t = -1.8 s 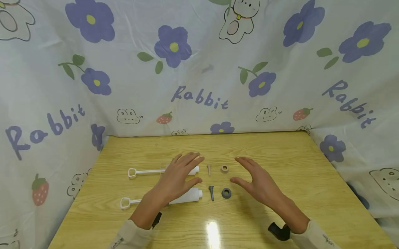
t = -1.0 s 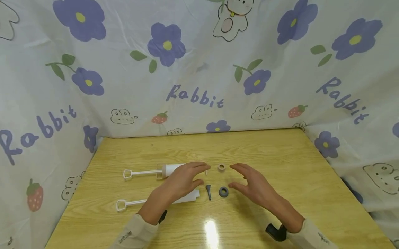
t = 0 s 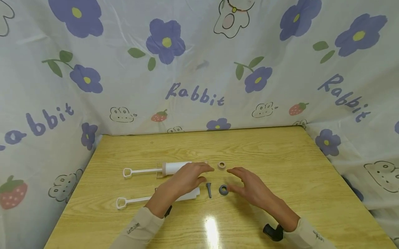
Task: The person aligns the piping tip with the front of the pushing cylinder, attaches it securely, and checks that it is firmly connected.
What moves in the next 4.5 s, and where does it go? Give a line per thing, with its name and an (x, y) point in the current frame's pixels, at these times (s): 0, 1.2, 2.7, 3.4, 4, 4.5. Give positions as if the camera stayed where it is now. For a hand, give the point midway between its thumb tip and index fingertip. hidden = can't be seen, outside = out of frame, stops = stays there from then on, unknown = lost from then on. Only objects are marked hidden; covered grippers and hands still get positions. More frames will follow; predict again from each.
gray piping tip: (209, 190) (209, 190) (208, 190) (209, 191) (211, 186) (211, 181)
left hand: (205, 174) (207, 181) (204, 182) (204, 185) (205, 181) (204, 179)
right hand: (221, 177) (219, 184) (215, 188) (214, 192) (216, 188) (215, 185)

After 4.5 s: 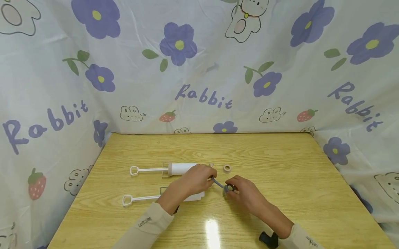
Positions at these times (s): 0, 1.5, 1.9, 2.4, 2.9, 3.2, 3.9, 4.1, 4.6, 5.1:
gray piping tip: (217, 183) (210, 181) (208, 182) (207, 182) (205, 184) (204, 183) (202, 182) (203, 183) stops
left hand: (210, 180) (201, 180) (200, 181) (199, 182) stops

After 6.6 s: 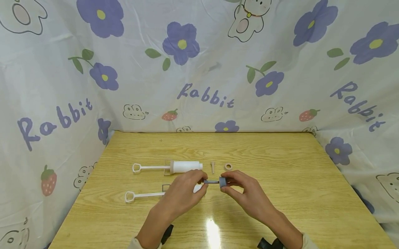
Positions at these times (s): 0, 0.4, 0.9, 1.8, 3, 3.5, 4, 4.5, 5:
gray piping tip: (212, 182) (213, 182) (213, 182) (216, 183) (224, 185) (225, 184) (225, 185) (227, 184) (228, 183)
left hand: (203, 183) (205, 184) (206, 183) (208, 183) (211, 184) (211, 186) (212, 187) (212, 188) (211, 184)

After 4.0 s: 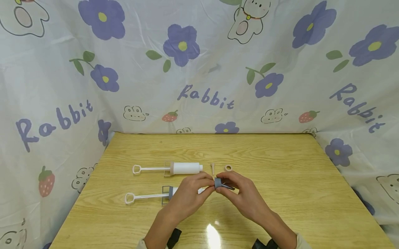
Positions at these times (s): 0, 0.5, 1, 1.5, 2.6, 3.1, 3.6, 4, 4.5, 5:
left hand: (212, 188) (212, 189) (212, 185) (210, 184) (204, 184) (201, 185) (199, 184) (195, 183) (192, 183) (187, 185)
right hand: (209, 183) (211, 181) (213, 180) (214, 179) (213, 179) (214, 180) (214, 180) (214, 180) (217, 180) (217, 180)

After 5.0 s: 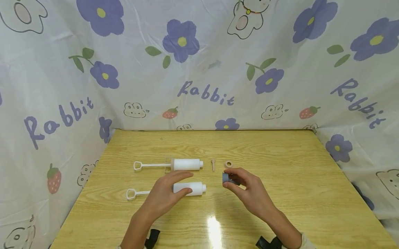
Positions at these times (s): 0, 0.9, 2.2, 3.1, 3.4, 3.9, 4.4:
left hand: (188, 181) (177, 182) (171, 180) (170, 181) (170, 183) (170, 186) (169, 188)

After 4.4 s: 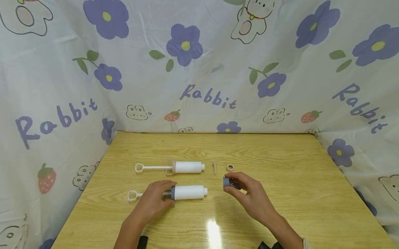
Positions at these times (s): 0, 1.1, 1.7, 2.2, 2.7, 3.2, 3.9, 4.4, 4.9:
white piping syringe with gray cap: (189, 192) (188, 190) (188, 185) (188, 183) (189, 182) (189, 182) (189, 182) stops
left hand: (171, 192) (170, 189) (170, 185) (170, 183) (172, 181) stops

